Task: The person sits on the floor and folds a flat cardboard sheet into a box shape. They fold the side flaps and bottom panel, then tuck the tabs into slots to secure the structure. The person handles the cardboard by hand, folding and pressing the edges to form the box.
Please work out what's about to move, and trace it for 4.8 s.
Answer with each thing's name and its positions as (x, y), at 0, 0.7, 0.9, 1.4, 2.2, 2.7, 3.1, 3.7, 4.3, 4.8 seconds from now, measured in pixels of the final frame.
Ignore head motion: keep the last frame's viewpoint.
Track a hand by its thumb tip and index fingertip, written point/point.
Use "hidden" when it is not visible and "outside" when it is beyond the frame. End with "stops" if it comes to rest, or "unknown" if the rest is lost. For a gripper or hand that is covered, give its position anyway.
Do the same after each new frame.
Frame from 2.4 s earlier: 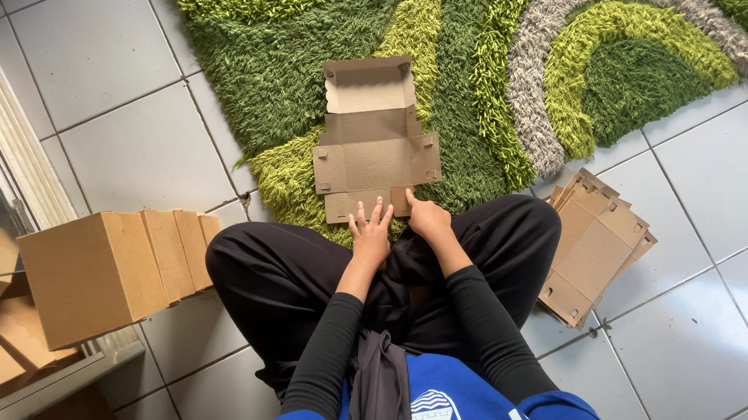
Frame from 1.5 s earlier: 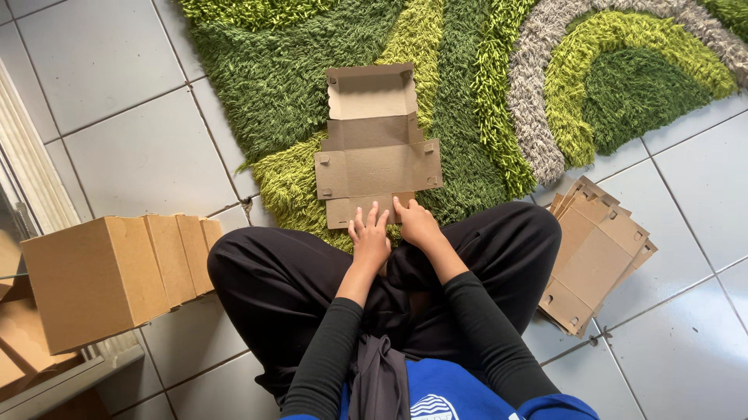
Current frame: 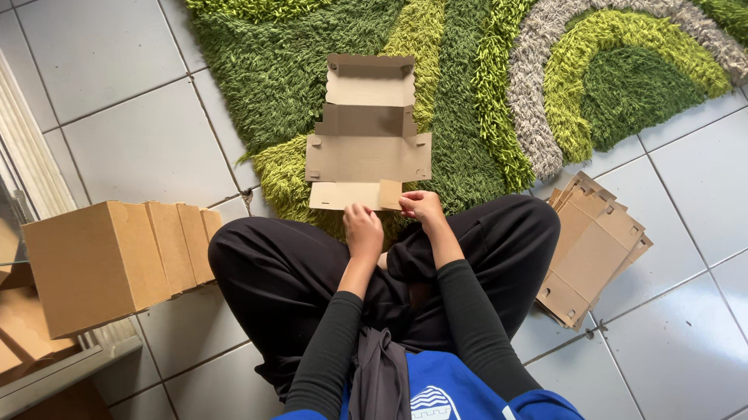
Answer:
left hand: (372, 216)/(367, 213) (382, 213)/(379, 220) (385, 213)/(382, 220) (389, 214)/(389, 220) (383, 201)/(386, 211) (372, 207)/(361, 213) (340, 217)/(322, 211) (349, 211)/(344, 208) (372, 216)/(367, 198) (377, 228)/(370, 201)
right hand: (398, 199)/(402, 196) (387, 215)/(392, 214) (388, 214)/(394, 213) (391, 204)/(394, 212) (409, 181)/(402, 190) (398, 193)/(396, 190) (386, 220)/(386, 193) (383, 222)/(385, 194) (395, 218)/(401, 186) (392, 223)/(375, 195)

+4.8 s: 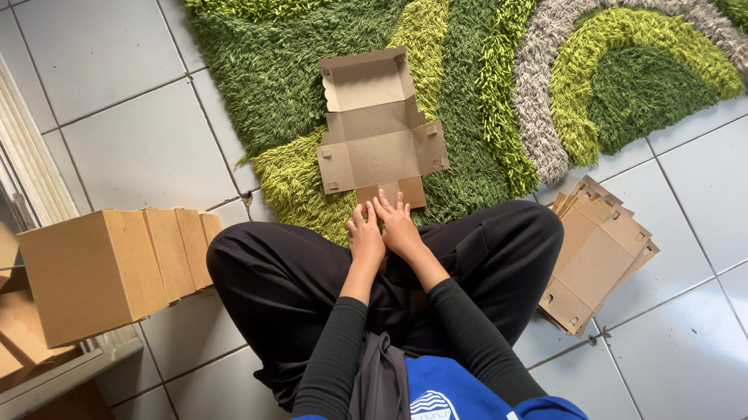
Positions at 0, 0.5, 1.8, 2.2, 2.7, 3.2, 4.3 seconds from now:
left hand: (376, 233)/(369, 205) (373, 233)/(370, 210) (360, 229)/(363, 211) stops
right hand: (391, 228)/(374, 199) (390, 232)/(373, 202) (376, 221)/(359, 200) (361, 213)/(355, 193) (358, 207)/(353, 184) (358, 213)/(354, 191) (370, 231)/(359, 210)

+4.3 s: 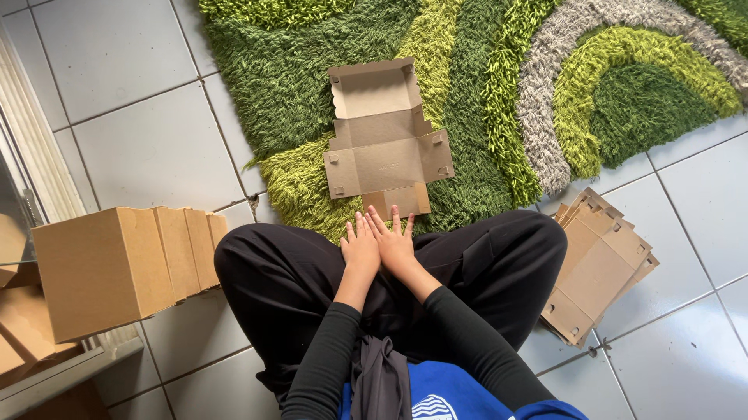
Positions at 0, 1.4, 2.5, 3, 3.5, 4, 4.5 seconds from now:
right hand: (375, 237)/(365, 216) (367, 223)/(363, 202) (367, 221)/(361, 198) (370, 227)/(363, 208) (376, 234)/(363, 216) (376, 240)/(366, 220) (378, 245)/(369, 224)

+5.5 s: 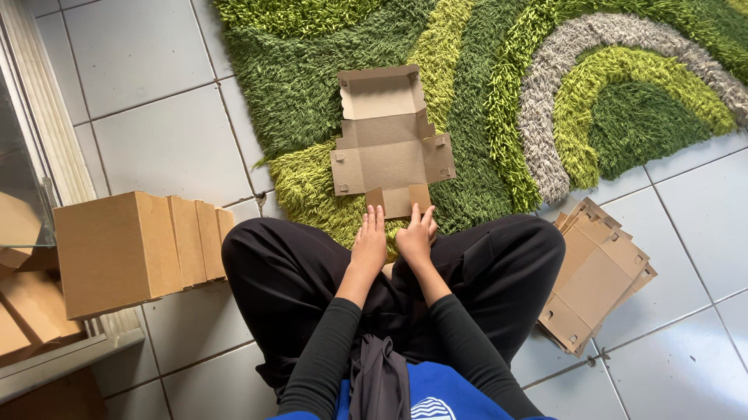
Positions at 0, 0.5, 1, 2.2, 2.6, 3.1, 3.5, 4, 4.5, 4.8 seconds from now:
left hand: (377, 249)/(378, 209) (383, 246)/(388, 209) (387, 238)/(391, 217) stops
right hand: (404, 232)/(414, 205) (403, 227)/(405, 209) (395, 234)/(391, 215) (396, 219)/(394, 193) (394, 216)/(394, 191) (398, 233)/(394, 205) (400, 247)/(397, 214) (396, 251)/(397, 220) (400, 244)/(397, 206) (396, 223)/(398, 194)

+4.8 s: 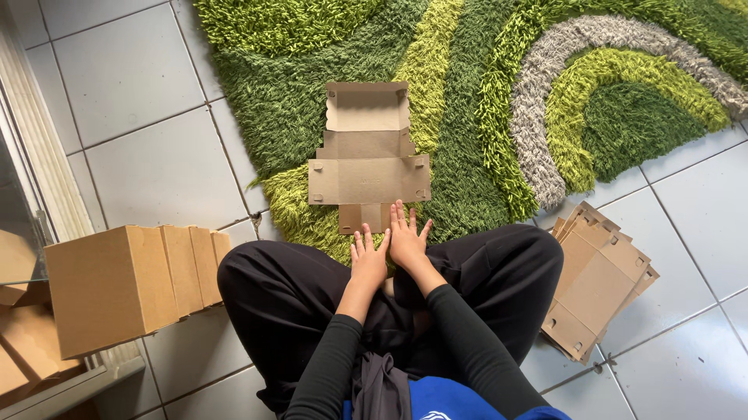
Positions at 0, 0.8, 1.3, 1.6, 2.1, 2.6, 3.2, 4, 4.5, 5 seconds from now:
left hand: (381, 263)/(387, 232) (382, 261)/(388, 231) (383, 261)/(388, 232) (381, 261)/(382, 226) (409, 259)/(413, 256) (438, 288)/(447, 295) (504, 387)/(515, 393) (329, 245)/(328, 232) (341, 230)/(341, 212) (344, 230)/(349, 223)
right hand: (393, 236)/(394, 207) (399, 263)/(394, 230) (398, 260)/(394, 238) (394, 273)/(387, 260) (657, 387)/(671, 360) (565, 330)/(561, 303) (522, 319)/(501, 317) (542, 309)/(538, 308) (422, 203)/(434, 176) (400, 215)/(387, 191)

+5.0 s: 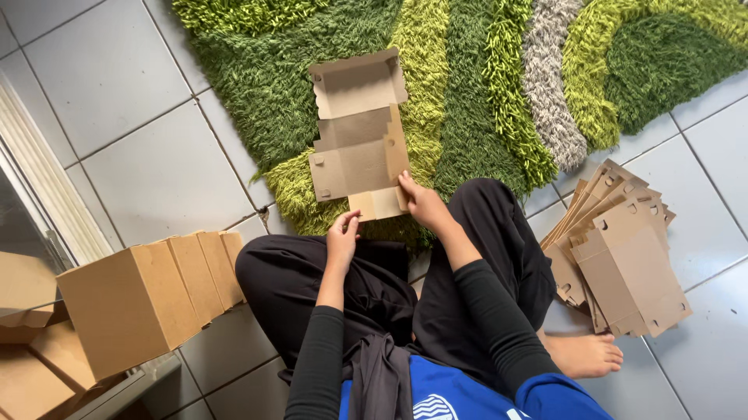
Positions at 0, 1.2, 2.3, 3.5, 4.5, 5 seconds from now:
brown die-cut cardboard box sheet: (361, 138) (360, 142) (363, 142) (383, 166) (389, 170) (389, 170)
left hand: (356, 219)/(360, 210) (370, 223)/(370, 226) (368, 220)/(369, 218) (353, 243)/(350, 228) (387, 266)/(384, 241) (384, 267)/(379, 243)
right hand: (412, 198)/(397, 174) (396, 170)/(386, 140) (407, 231)/(396, 182) (427, 239)/(417, 222) (388, 249)/(363, 230) (379, 230)/(357, 199)

